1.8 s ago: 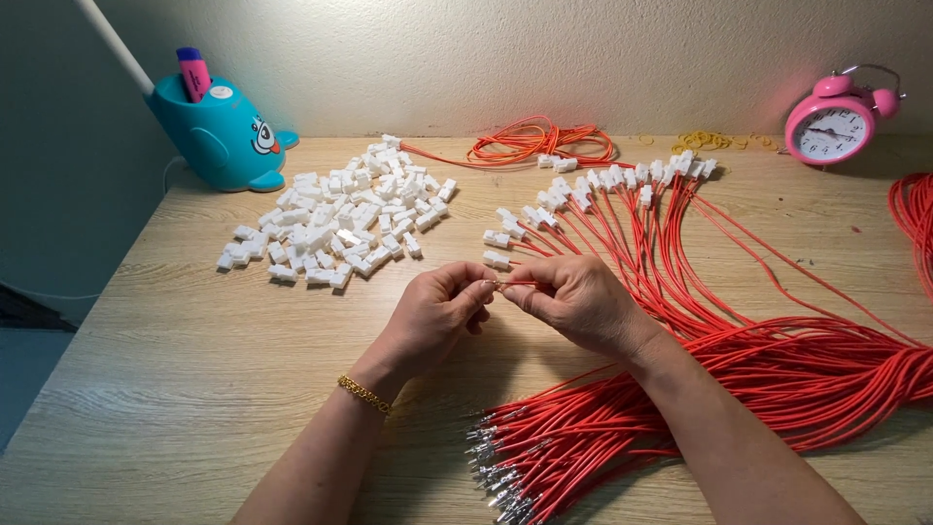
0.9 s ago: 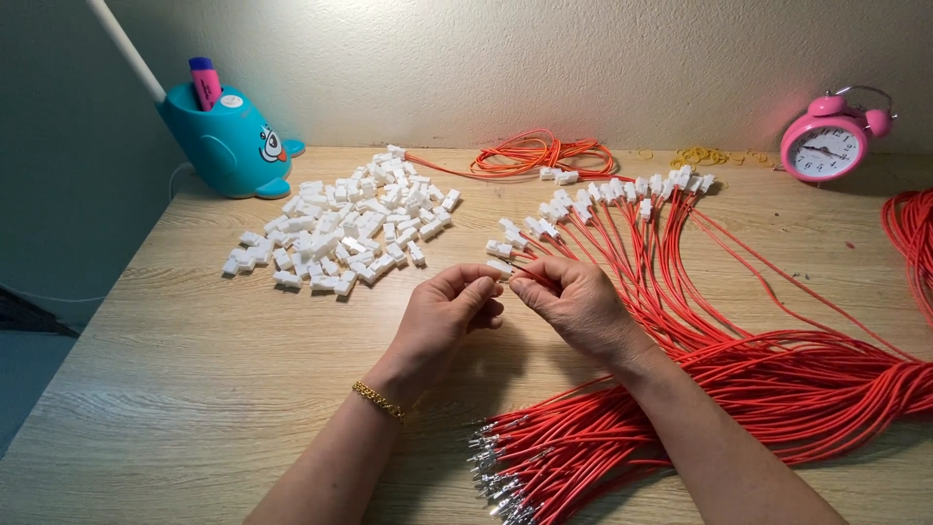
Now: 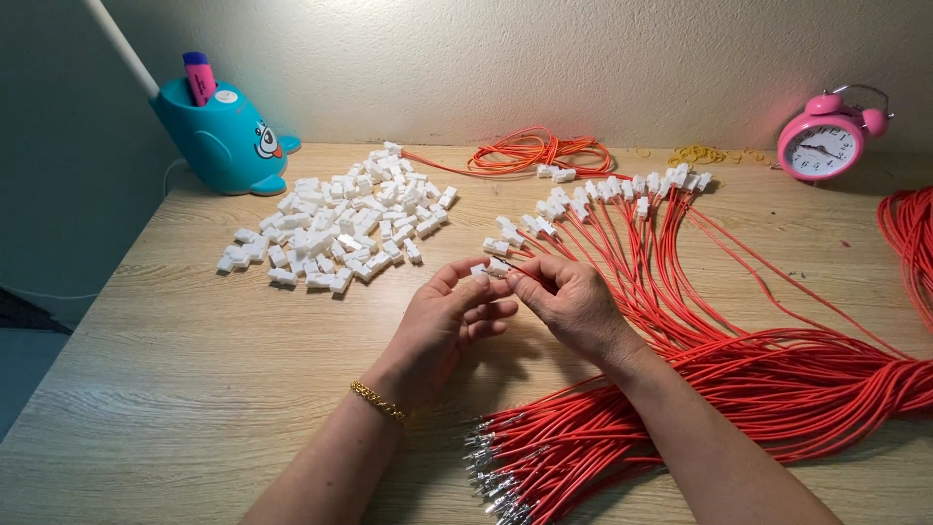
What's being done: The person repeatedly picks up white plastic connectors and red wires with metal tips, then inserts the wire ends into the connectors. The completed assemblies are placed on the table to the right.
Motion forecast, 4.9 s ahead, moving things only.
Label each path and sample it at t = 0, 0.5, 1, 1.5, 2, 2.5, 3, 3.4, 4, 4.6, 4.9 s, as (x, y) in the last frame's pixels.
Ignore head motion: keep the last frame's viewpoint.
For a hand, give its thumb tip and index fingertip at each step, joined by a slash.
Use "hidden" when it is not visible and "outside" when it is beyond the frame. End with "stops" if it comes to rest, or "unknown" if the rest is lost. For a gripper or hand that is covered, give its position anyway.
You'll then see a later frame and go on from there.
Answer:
white plastic connector: (480, 271) (463, 268) (472, 276) (485, 281) (490, 286) (495, 287) (509, 239) hidden hidden hidden hidden
red wire with metal tip: (522, 273) (519, 279) (521, 285) (524, 291) (524, 292) (522, 291) (535, 252) hidden hidden hidden hidden
red wire with metal tip: hidden hidden hidden hidden hidden hidden hidden (499, 296) (524, 275) (508, 287) (507, 287)
left hand: (486, 278)/(489, 262) (467, 268)/(461, 251) (457, 263)/(460, 258) (469, 266)/(469, 262) (478, 269)/(475, 267) (486, 270)/(484, 267) (408, 261)/(421, 253) (411, 265)/(418, 272) (412, 256)/(416, 262) (457, 267)/(457, 254) (456, 262)/(455, 256)
right hand: (517, 279)/(509, 281) (515, 290)/(517, 291) (513, 295)/(515, 294) (512, 300)/(514, 297) (510, 298)/(510, 295) (506, 292)/(504, 290) (539, 254)/(530, 245) (503, 297)/(499, 292) (528, 279)/(522, 276) (509, 287)/(508, 289) (508, 287)/(509, 290)

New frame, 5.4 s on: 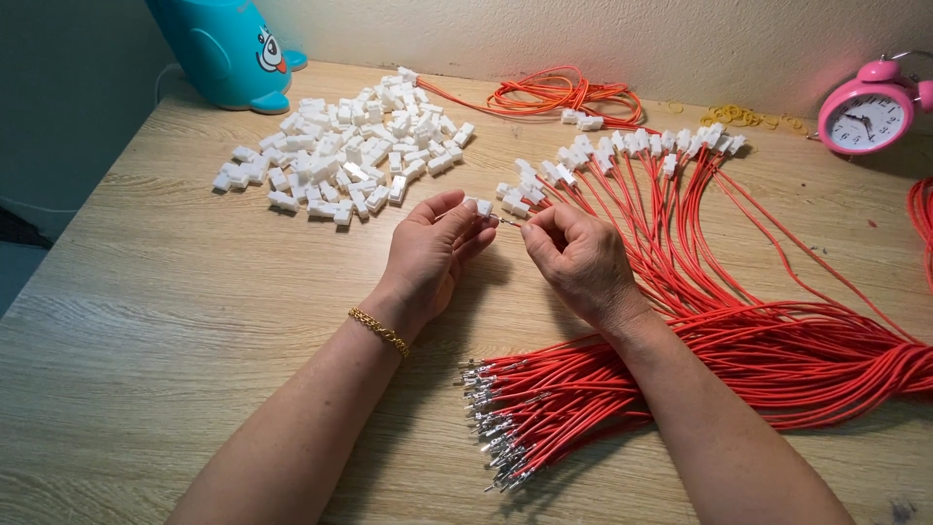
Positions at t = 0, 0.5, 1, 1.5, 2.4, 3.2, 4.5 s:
white plastic connector: (480, 207) (482, 208) (482, 209) (495, 218) (497, 214) (502, 218) hidden
red wire with metal tip: (525, 227) (526, 230) (526, 234) (525, 233) (524, 229) (531, 223) (588, 197)
left hand: (472, 200)/(463, 195) (476, 203)/(471, 194) (476, 205)/(473, 193) (491, 213)/(486, 199) (492, 211)/(486, 195) (501, 216)/(492, 199) (464, 175)/(474, 142)
right hand: (529, 229)/(527, 233) (531, 222)/(523, 236) (531, 227)/(526, 243) (525, 231)/(527, 246) (526, 231)/(525, 242) (530, 224)/(528, 233) (597, 214)/(597, 192)

